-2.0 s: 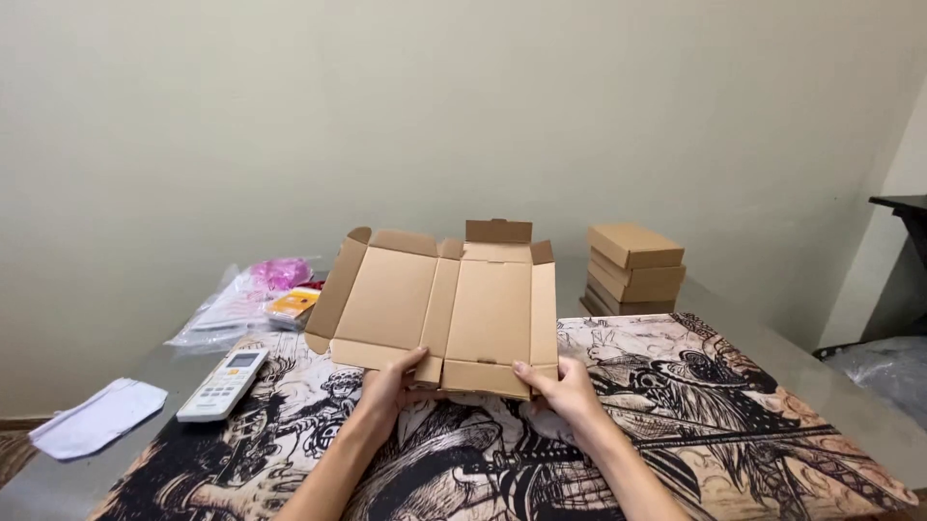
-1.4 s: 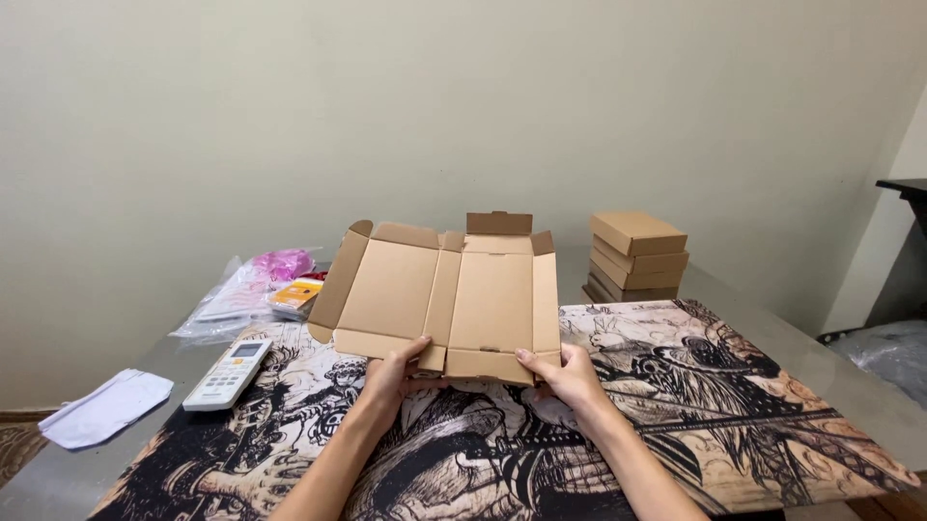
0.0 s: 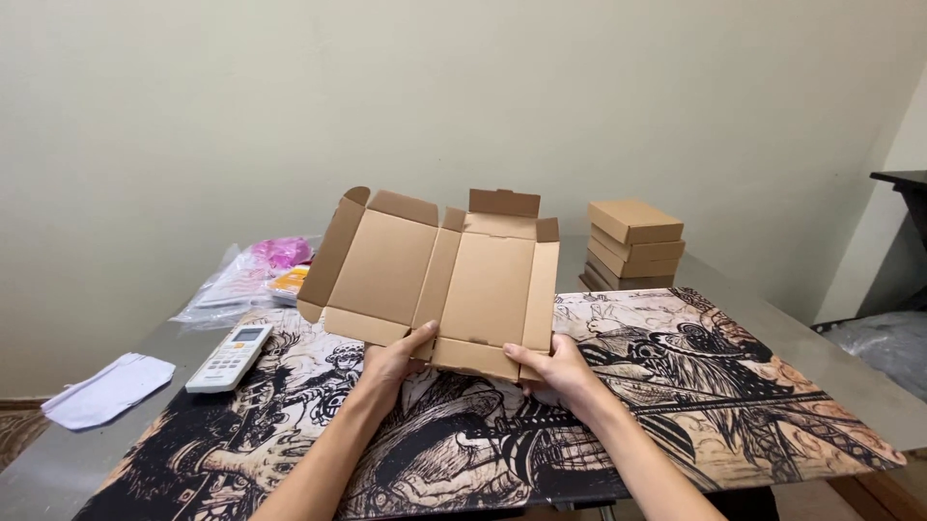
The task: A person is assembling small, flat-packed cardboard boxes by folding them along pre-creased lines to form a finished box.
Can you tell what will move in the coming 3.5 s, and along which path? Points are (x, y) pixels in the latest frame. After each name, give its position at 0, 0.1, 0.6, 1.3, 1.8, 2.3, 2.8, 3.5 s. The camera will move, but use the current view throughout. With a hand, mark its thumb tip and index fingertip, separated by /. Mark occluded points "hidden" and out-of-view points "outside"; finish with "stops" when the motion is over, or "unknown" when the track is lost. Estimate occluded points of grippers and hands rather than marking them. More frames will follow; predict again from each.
brown fold-up cardboard box: (436, 284) (436, 284) (469, 318) (468, 307) (474, 312) (465, 308) (486, 274) (494, 276)
left hand: (444, 334)/(417, 330) (439, 334)/(413, 331) (428, 329)/(424, 316) (434, 319)/(435, 309) (437, 318)/(440, 300) (382, 267)/(421, 294) (454, 312)/(450, 314) (447, 318)/(429, 319)
right hand: (503, 349)/(514, 348) (506, 342)/(518, 344) (595, 291)/(598, 279) (516, 307)/(535, 297) (528, 316)/(533, 310) (522, 331)/(528, 332) (527, 308)/(538, 312) (519, 313)/(523, 313)

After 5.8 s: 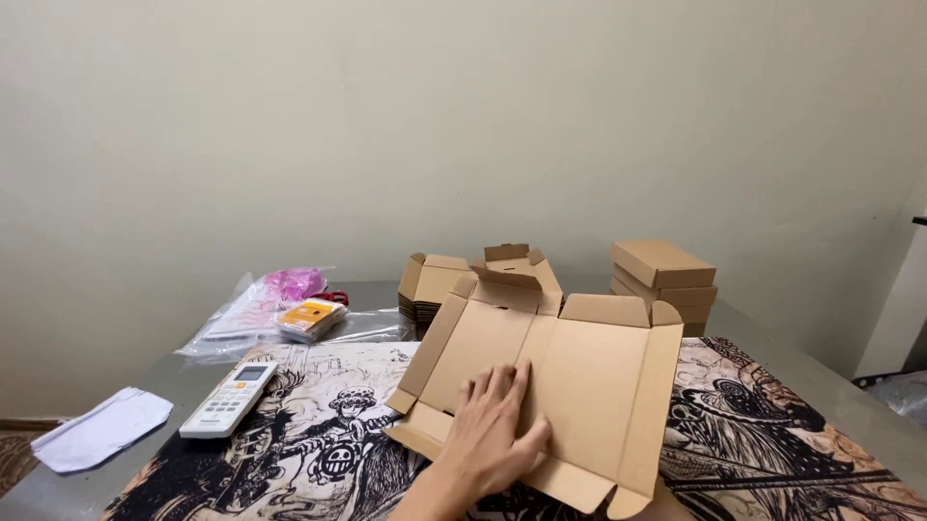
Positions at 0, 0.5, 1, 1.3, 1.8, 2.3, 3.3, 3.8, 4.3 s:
brown fold-up cardboard box: (539, 376) (545, 392) (542, 400) (541, 403) (516, 428) (529, 412) (504, 378) (510, 377) (504, 368)
left hand: (547, 420)/(527, 360) (552, 406)/(532, 363) (556, 399)/(539, 355) (560, 394)/(537, 347) (538, 435)/(542, 377) (498, 403)/(496, 362) (465, 384)/(460, 384) (473, 386)/(466, 384) (466, 376)/(457, 377)

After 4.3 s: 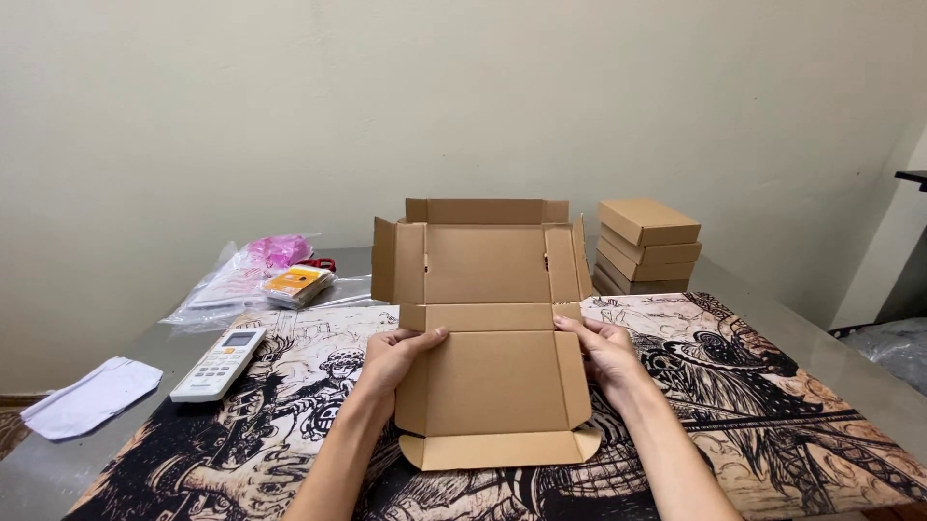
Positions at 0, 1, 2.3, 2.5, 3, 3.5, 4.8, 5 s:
brown fold-up cardboard box: (490, 324) (490, 291) (476, 271) (476, 270) (478, 271) (476, 268) (509, 284) (508, 293)
left hand: (451, 332)/(443, 334) (445, 323)/(436, 329) (451, 344)/(408, 335) (452, 342)/(429, 333) (446, 343)/(443, 336) (433, 336)/(428, 332) (440, 333)/(421, 331) (434, 324)/(425, 320)
right hand: (552, 319)/(557, 320) (550, 315)/(555, 316) (546, 332)/(559, 322) (545, 331)/(549, 328) (546, 329)/(553, 341) (544, 324)/(544, 335) (556, 315)/(556, 326) (557, 316)/(565, 318)

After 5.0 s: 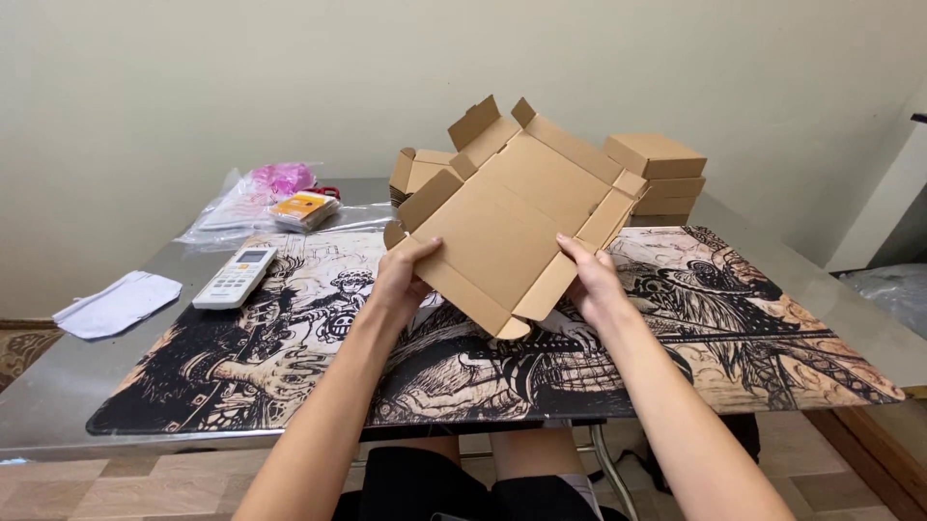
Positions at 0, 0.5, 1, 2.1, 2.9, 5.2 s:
brown fold-up cardboard box: (513, 213) (501, 216) (489, 214) (486, 223) (506, 196) (477, 223)
left hand: (441, 238)/(431, 237) (382, 197)/(429, 202) (322, 208)/(416, 189) (463, 509)/(478, 479) (537, 325)/(505, 288) (656, 379)/(654, 372)
right hand: (559, 236)/(566, 240) (554, 238)/(567, 237) (534, 247)/(545, 245) (538, 250)/(542, 244) (541, 240)/(557, 245) (525, 248)/(540, 252)

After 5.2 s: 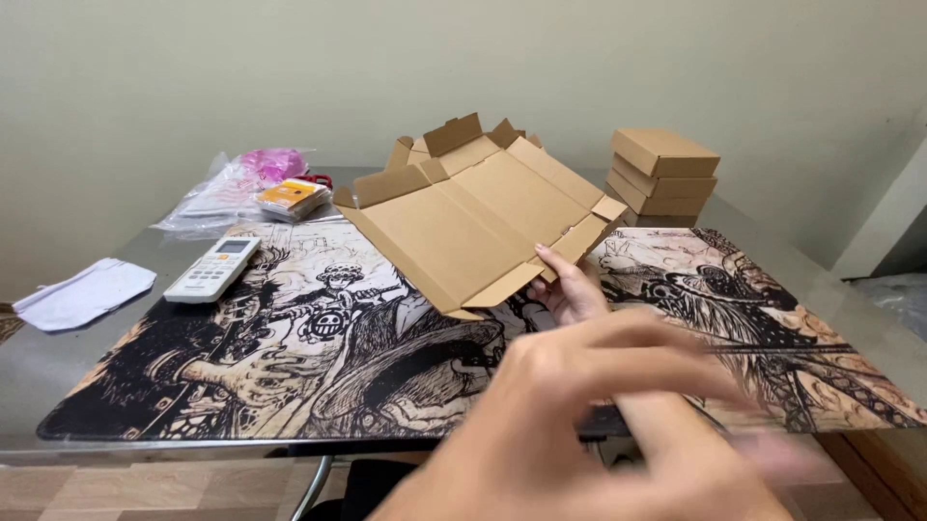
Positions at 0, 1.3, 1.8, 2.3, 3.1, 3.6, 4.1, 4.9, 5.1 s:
brown fold-up cardboard box: (481, 217) (437, 188) (431, 204) (426, 205) (420, 190) stops
left hand: (706, 414)/(694, 400) (396, 236)/(386, 248) (468, 276)/(441, 262) (456, 277)/(432, 269) (455, 259)/(450, 260) (448, 260)/(454, 284) (443, 256)/(443, 270) stops
right hand: (532, 244)/(547, 250) (570, 222)/(550, 229) (535, 252)/(547, 249) (529, 246)/(535, 242) (535, 247)/(545, 231) (530, 236)/(538, 231) (544, 245)/(542, 235) (532, 262)/(526, 233) (536, 239)/(526, 230)

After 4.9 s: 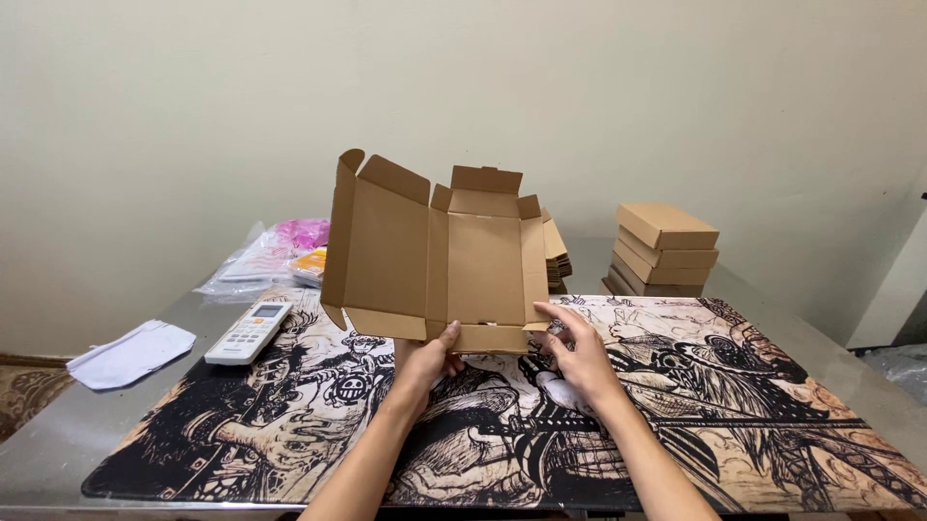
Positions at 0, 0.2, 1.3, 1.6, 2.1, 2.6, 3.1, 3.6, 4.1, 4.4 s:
brown fold-up cardboard box: (436, 263) (438, 264) (459, 276) (457, 277) (469, 270) stops
left hand: (456, 328)/(457, 342) (462, 328)/(456, 338) (476, 339)/(458, 324) (488, 330)/(471, 344) (457, 325)/(453, 313) (466, 328)/(455, 316) (464, 328)/(449, 305) (465, 326)/(451, 307) (471, 327)/(452, 314) (460, 321)/(446, 315)
right hand: (543, 334)/(538, 307) (547, 314)/(538, 305) (525, 341)/(555, 284) (526, 336)/(556, 283) (531, 333)/(561, 282) (527, 335)/(557, 280) (524, 339)/(553, 283) stops

